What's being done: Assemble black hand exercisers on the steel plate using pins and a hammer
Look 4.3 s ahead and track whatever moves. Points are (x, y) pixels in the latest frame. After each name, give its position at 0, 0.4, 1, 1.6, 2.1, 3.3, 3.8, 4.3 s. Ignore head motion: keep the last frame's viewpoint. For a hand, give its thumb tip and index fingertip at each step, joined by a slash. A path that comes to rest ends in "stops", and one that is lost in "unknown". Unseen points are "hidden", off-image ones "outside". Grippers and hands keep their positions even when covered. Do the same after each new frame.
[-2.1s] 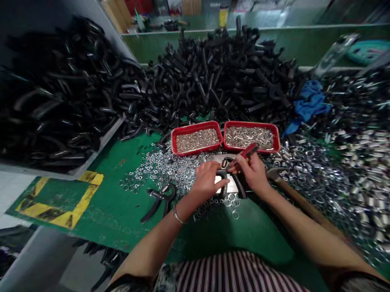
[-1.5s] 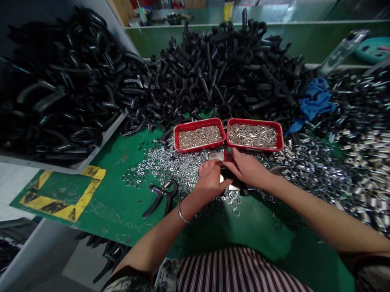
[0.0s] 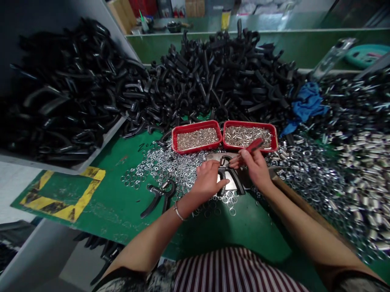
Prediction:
red-handled screwdriver: (250, 149) (270, 147) (287, 158) stops
left hand: (228, 179)/(221, 166) (227, 180)/(221, 166) (227, 182)/(224, 167) (223, 141)/(222, 144) (222, 148)/(223, 147) (199, 134)/(201, 134) (222, 161)/(222, 161) (227, 170)/(225, 170)
right hand: (243, 150)/(241, 151) (269, 158)/(269, 155) (262, 179)/(256, 177) (242, 148)/(244, 149) (242, 147)/(245, 147) (206, 136)/(205, 135) (205, 138)/(205, 139) (209, 130)/(206, 131)

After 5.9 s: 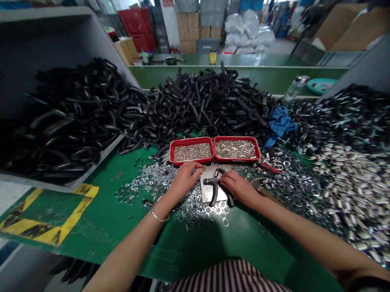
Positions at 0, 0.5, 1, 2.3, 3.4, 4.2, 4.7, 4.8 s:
wooden-handled claw hammer: (275, 202) (277, 200) (262, 194) (269, 208) (268, 177) (255, 189) (262, 215) (260, 215)
black hand exerciser: (219, 184) (220, 184) (220, 184) (222, 183) (222, 182) (218, 187) (149, 214) (158, 215)
left hand: (201, 169)/(203, 169) (193, 149)/(193, 151) (190, 148)/(193, 147) (217, 167)/(218, 168) (219, 185)/(220, 181) (215, 194)/(212, 192) (148, 212)/(144, 208) (144, 193)/(143, 189)
right hand: (223, 183)/(220, 183) (274, 202)/(279, 201) (242, 186)/(244, 197) (249, 185)/(249, 191) (249, 171)/(241, 169) (244, 186)/(236, 180) (259, 221)/(249, 208) (254, 216)/(244, 203)

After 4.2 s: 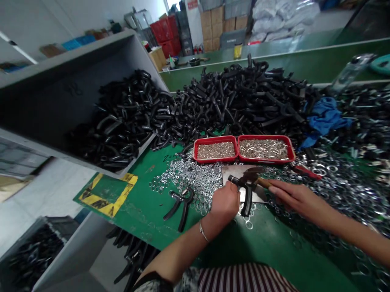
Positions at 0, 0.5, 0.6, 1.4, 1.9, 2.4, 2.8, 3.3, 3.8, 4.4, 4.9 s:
wooden-handled claw hammer: (286, 194) (293, 223) (290, 223) (309, 235) stops
black hand exerciser: (242, 187) (177, 203) (185, 203) stops
black T-shaped exerciser handle: hidden hidden hidden (159, 135) (204, 170) (207, 172) (208, 174) (235, 186) (239, 190) (242, 191) (240, 181)
silver metal spring: hidden hidden hidden hidden hidden (341, 157) (329, 162) (255, 187) (254, 189) (257, 190) (259, 176)
left hand: (238, 194)/(234, 191) (175, 202)/(172, 199) (172, 185)/(171, 181) (162, 139)/(157, 134) (207, 172)/(208, 166) (204, 171)/(208, 169) (206, 173)/(209, 171) (246, 181)/(237, 175) (249, 191)/(243, 185) (250, 194)/(247, 188) (242, 185)/(242, 173)
right hand: (272, 189)/(262, 182) (289, 230)/(276, 213) (282, 224)/(270, 208) (381, 160)/(374, 167) unknown

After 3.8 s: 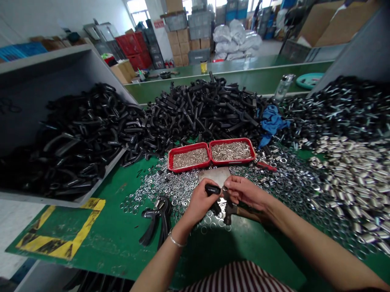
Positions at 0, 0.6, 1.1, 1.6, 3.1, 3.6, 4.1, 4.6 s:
black T-shaped exerciser handle: (213, 193) (215, 194) (214, 184) (213, 177) (214, 182) (217, 182) (213, 184) (219, 185)
silver metal spring: (224, 190) (227, 190) (228, 177) (227, 174) (209, 172) (214, 176) (205, 168) (209, 170)
black-knobbed adjustment screw: hidden hidden hidden hidden hidden hidden (290, 140) (227, 179)
left hand: (221, 193)/(215, 188) (223, 195)/(219, 190) (216, 187)/(215, 177) (215, 182)/(213, 172) (214, 172)/(215, 172) (220, 173)/(220, 178) (212, 167)/(212, 173) (217, 168)/(217, 173)
right hand: (226, 183)/(230, 187) (228, 184)/(235, 188) (230, 177)/(230, 176) (229, 172)/(230, 171) (221, 179)/(219, 180) (234, 184)/(231, 186) (290, 141)/(296, 143) (227, 183)/(228, 177)

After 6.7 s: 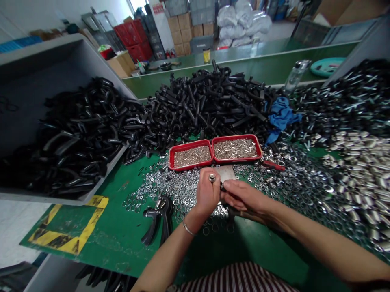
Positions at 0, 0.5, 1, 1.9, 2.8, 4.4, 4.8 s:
wooden-handled claw hammer: (263, 221) (271, 223) (279, 226) (287, 200) (288, 202) stops
black T-shaped exerciser handle: (222, 188) (223, 187) (223, 187) (223, 187) (224, 186) (261, 211) (236, 201)
silver metal spring: (212, 178) (211, 174) (234, 181) (234, 181) (233, 181) (256, 186) (236, 172)
black-knobbed adjustment screw: (222, 187) (223, 185) (227, 194) (227, 194) hidden hidden hidden
left hand: (217, 174)/(218, 176) (214, 173)/(216, 174) (231, 163)/(231, 163) (223, 145)/(227, 145) (231, 194)/(226, 170) (202, 127)/(199, 124) (213, 170)/(212, 172)
right hand: (224, 184)/(225, 197) (220, 189)/(227, 196) (257, 220)/(256, 216) (265, 185)/(266, 185) (263, 193)/(255, 184) (258, 184)/(253, 189) (236, 177)/(240, 184)

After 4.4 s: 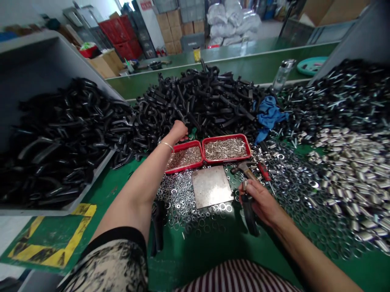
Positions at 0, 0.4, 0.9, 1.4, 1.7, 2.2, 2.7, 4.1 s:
black T-shaped exerciser handle: (249, 211) (225, 202) (225, 201) (223, 202) (218, 213) (212, 198) stops
black hooked exerciser handle: hidden (198, 183) (209, 191) (209, 183) (211, 192) (207, 185) (205, 187) (209, 183)
silver metal spring: (244, 186) (225, 173) (221, 175) (220, 174) (224, 184) (224, 196) stops
left hand: (191, 129)/(188, 125) (201, 172)/(201, 174) (213, 179)/(213, 187) (213, 181)/(212, 181) (221, 201)/(210, 188) (214, 183)/(205, 179) (212, 149)/(212, 151) (211, 185)/(208, 187)
right hand: (245, 184)/(241, 189) (224, 178)/(228, 185) (219, 178)/(225, 183) (219, 178)/(223, 184) (215, 189)/(215, 195) (219, 158)/(218, 159) (216, 148)/(217, 149) (229, 178)/(228, 176)

